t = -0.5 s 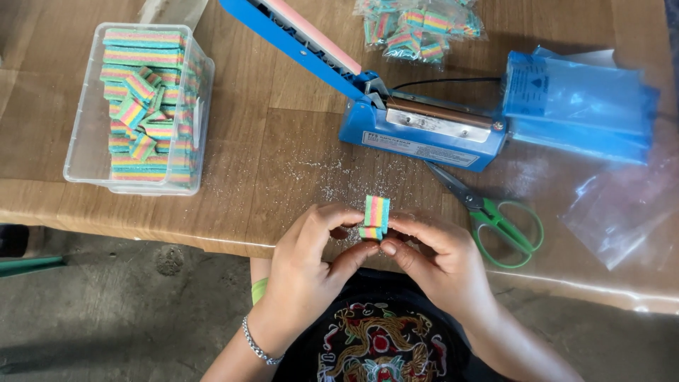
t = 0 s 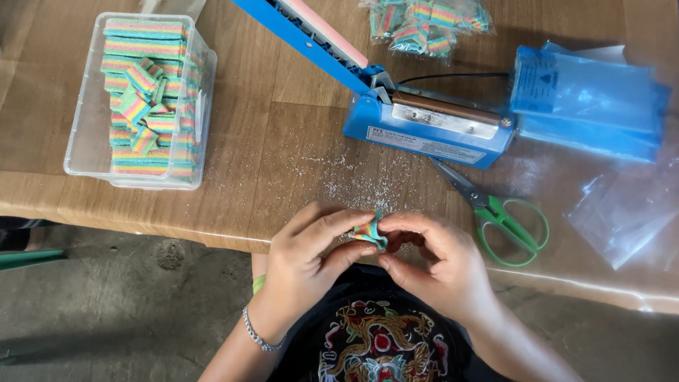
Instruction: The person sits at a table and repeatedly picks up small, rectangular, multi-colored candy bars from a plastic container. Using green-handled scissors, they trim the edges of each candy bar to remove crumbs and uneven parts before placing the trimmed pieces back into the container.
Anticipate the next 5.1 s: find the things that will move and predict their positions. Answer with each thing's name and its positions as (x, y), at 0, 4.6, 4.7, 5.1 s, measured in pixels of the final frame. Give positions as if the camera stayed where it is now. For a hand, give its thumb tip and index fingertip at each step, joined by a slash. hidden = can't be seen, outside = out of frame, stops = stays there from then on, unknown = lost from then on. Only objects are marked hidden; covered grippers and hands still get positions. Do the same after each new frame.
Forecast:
rainbow candy strip with blue edge: (369, 232) (424, 168) (419, 180) (465, 217)
right hand: (380, 258)/(383, 227) (433, 182)/(437, 172) (434, 189)/(432, 180) (477, 216)/(460, 199)

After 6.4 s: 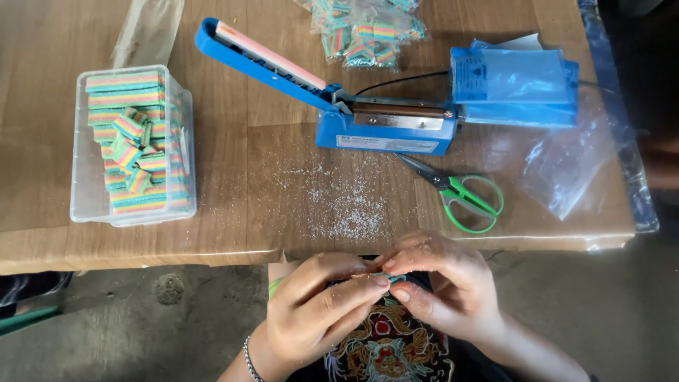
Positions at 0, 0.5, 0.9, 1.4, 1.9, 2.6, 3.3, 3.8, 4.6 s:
green-handled scissors: (451, 188) (451, 188) (451, 188) (451, 188) (451, 188) (451, 188) (448, 193) (468, 221) (421, 251)
rainbow candy strip with blue edge: (389, 279) (382, 281) (380, 277) (374, 249) (371, 245) (373, 254) (328, 222) (321, 204) (342, 181)
left hand: (376, 293)/(382, 281) (379, 293)/(370, 271) (377, 283)/(371, 265) (371, 260)/(364, 230) (368, 252)/(365, 233) (375, 263)/(369, 245) (319, 225)/(327, 231) (315, 212)/(320, 205) (335, 188)/(340, 183)
right hand: (394, 290)/(388, 270) (391, 297)/(392, 272) (383, 294)/(390, 262) (384, 256)/(383, 237) (379, 254)/(377, 233) (383, 259)/(380, 242) (463, 219)/(469, 195) (477, 238)/(447, 230) (452, 264)/(420, 292)

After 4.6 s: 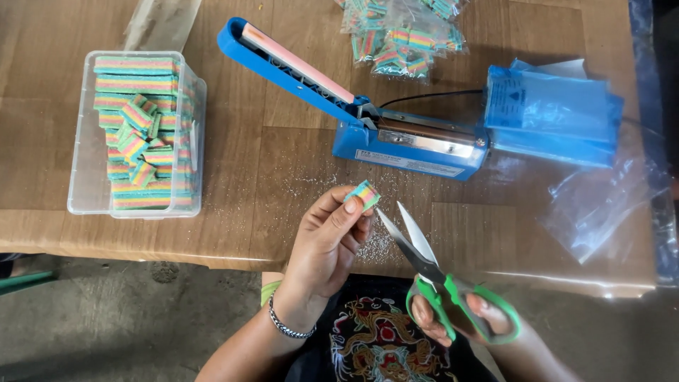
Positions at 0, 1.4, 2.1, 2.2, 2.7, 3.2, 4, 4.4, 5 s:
green-handled scissors: (438, 281) (438, 231) (443, 215) (446, 216) (433, 237) (462, 290) (455, 290) (448, 283) (469, 250)
rainbow candy strip with blue edge: (363, 196) (372, 226) (396, 241) (395, 236) (370, 229) (370, 235) (372, 248) (368, 250) (277, 187)
left hand: (354, 204)/(360, 197) (372, 229)/(370, 219) (398, 246)/(394, 235) (396, 247)/(392, 229) (372, 242)/(368, 228) (368, 246)/(370, 234) (368, 255)/(374, 246) (366, 257)/(367, 249) (269, 192)/(263, 183)
right hand: (471, 301)/(431, 320) (422, 279)/(415, 251) (401, 249)/(407, 239) (401, 242)/(405, 231) (437, 269)/(412, 267) (490, 310)/(452, 315) (447, 286)/(453, 313) (453, 306)/(458, 309) (475, 259)/(455, 252)

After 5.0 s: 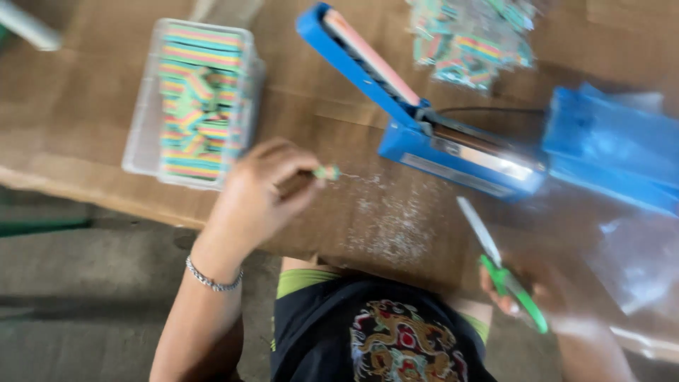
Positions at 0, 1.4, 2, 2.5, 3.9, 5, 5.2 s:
green-handled scissors: (501, 272) (533, 239) (520, 241) (479, 232) (483, 225) stops
rainbow candy strip with green edge: hidden hidden hidden hidden (412, 233) (412, 249) (418, 251)
left hand: (317, 177)/(315, 167) (157, 156)/(148, 140) (176, 152)/(162, 154) (157, 154)/(154, 151) (403, 258)/(393, 256) (413, 258)/(414, 234) (414, 265)/(420, 239)
right hand: (505, 281)/(483, 270) (517, 264)/(502, 248) (501, 262)/(493, 249) (481, 255)/(493, 232) (420, 245)/(409, 241) (414, 270)/(430, 243) (421, 270)/(442, 235)

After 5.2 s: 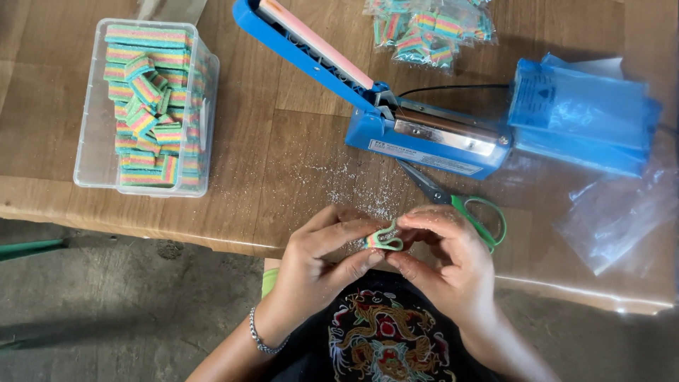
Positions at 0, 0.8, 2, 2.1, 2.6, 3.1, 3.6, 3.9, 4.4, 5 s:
rainbow candy strip with green edge: (383, 239) (392, 248) (394, 260) (394, 258) (398, 265) (401, 267) (407, 264) (407, 268) (402, 268) (400, 269)
left hand: (378, 253)/(383, 226) (382, 251)/(391, 234) (389, 265)/(390, 249) (388, 265)/(390, 246) (390, 279)/(390, 255) (388, 272)/(395, 253) (393, 269)/(389, 259) (392, 269)/(394, 247) (390, 271)/(396, 261) (395, 279)/(395, 257)
right hand: (390, 257)/(406, 219) (389, 258)/(400, 239) (394, 279)/(402, 244) (395, 279)/(402, 245) (402, 275)/(406, 253) (400, 277)/(412, 260) (404, 277)/(415, 256) (403, 280)/(416, 261) (401, 279)/(410, 260) (402, 278)/(410, 263)

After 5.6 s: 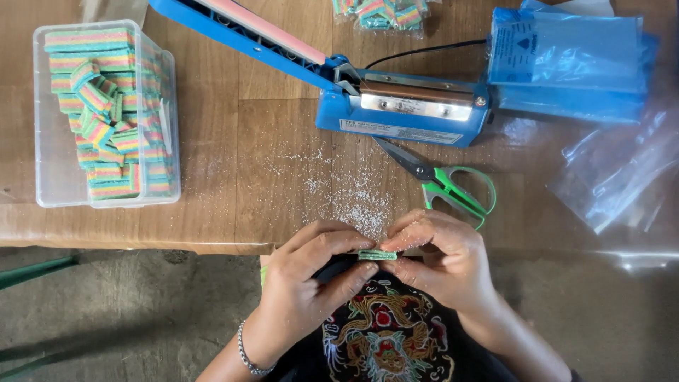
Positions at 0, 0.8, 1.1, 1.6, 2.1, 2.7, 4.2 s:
green-handled scissors: (435, 178) (434, 182) (439, 202) (422, 256) (411, 258) (409, 257) (447, 190)
rainbow candy strip with green edge: (377, 255) (314, 195) (305, 199) (324, 165) (333, 172) (344, 191) (382, 219)
left hand: (373, 265)/(369, 244) (304, 204)/(313, 199) (294, 207)/(305, 197) (311, 175)/(320, 161) (320, 181)/(328, 168) (337, 199)/(340, 185) (380, 238)/(375, 209)
right hand: (385, 263)/(385, 249) (452, 217)/(459, 186) (463, 228)/(451, 212) (462, 283)/(416, 285) (454, 291)/(405, 291) (447, 286)/(409, 289) (396, 229)/(401, 213)

